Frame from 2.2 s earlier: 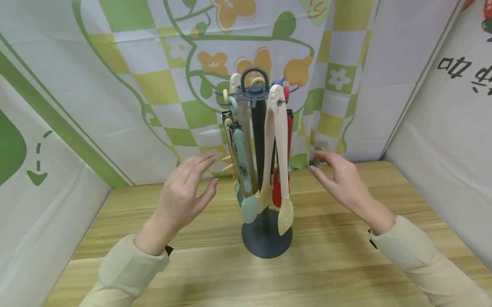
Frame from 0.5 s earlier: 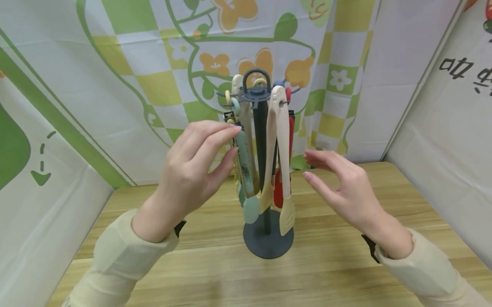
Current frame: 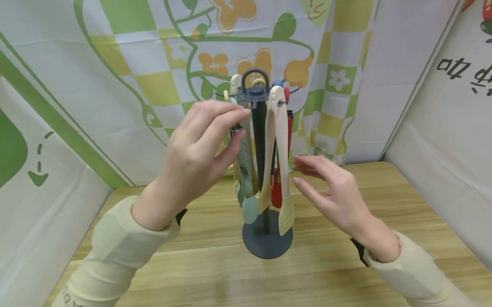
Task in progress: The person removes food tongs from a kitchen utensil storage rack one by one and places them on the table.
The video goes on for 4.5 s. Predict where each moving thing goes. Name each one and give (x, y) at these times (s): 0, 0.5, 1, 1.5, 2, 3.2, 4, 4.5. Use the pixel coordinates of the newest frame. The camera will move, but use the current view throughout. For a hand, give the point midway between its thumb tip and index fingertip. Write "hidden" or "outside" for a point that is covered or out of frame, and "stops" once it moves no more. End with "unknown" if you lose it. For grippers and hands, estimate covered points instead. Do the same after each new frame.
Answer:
left hand: (237, 121) (244, 112) (255, 115) (252, 113) stops
right hand: (286, 171) (279, 177) (275, 179) (270, 178) (267, 177) (261, 174) (259, 177) (265, 175)

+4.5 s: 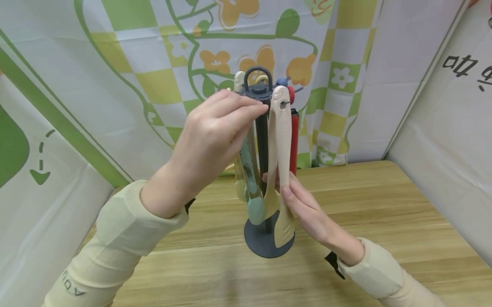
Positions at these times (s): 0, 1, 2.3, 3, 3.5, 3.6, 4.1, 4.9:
beige plastic tongs: (282, 161) (285, 166) (296, 167) (314, 169) (322, 171) (323, 172) (327, 174) (329, 186)
left hand: (253, 110) (251, 111) (252, 110) (251, 111) (244, 111) (244, 110) (242, 110) (240, 109)
right hand: (268, 175) (276, 179) (283, 182) (302, 182) (313, 178) (314, 177) (318, 175) (317, 183)

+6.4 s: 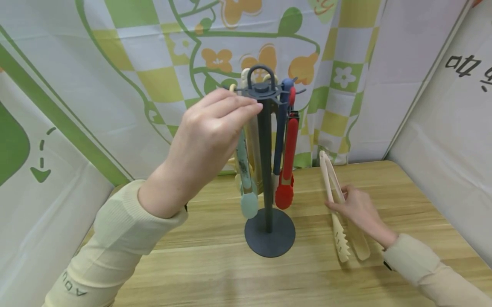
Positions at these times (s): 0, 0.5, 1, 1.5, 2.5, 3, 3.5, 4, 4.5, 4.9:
beige plastic tongs: (338, 205) (339, 209) (339, 215) (338, 217) (337, 219) stops
right hand: (325, 197) (323, 202) (324, 210) (323, 212) (323, 213) (321, 214) (323, 205) (317, 187) (311, 180) (303, 179)

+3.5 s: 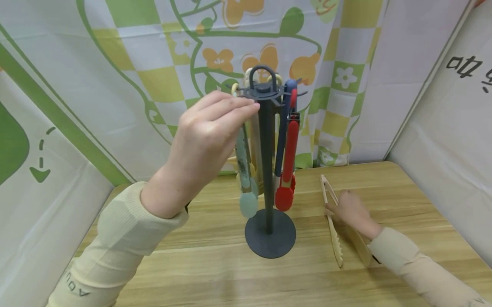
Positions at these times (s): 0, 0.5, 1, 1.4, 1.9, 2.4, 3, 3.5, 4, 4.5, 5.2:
right hand: (323, 206) (318, 188) (312, 180) (304, 179) (295, 176) (288, 172) (280, 165) (278, 162) (273, 170) stops

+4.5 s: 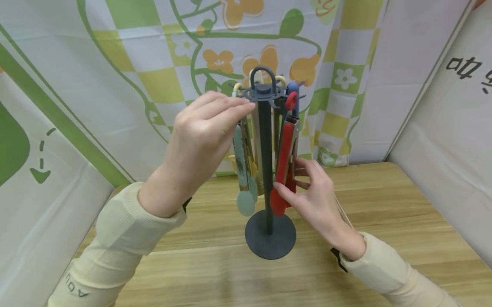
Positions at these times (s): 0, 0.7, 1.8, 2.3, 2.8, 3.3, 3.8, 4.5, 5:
red and steel tongs: (287, 158) (289, 157) (301, 162) (310, 165) (323, 164) (335, 162) (343, 162) (353, 162) (359, 164)
left hand: (239, 107) (238, 108) (240, 108) (239, 108) (240, 108) (234, 106) (230, 104) (227, 102) (226, 101)
right hand: (274, 174) (275, 173) (285, 179) (295, 181) (309, 178) (319, 175) (327, 175) (337, 174) (344, 175)

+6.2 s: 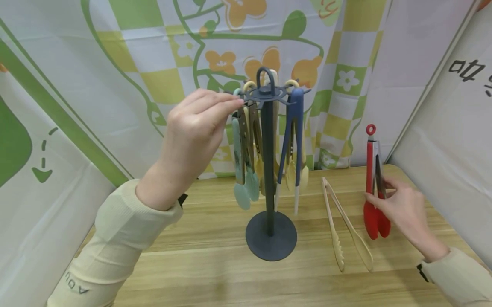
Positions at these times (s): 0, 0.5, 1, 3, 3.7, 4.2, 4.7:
red and steel tongs: (374, 182) (374, 192) (372, 201) (367, 217) (368, 220) stops
right hand: (362, 186) (362, 194) (360, 202) (355, 220) stops

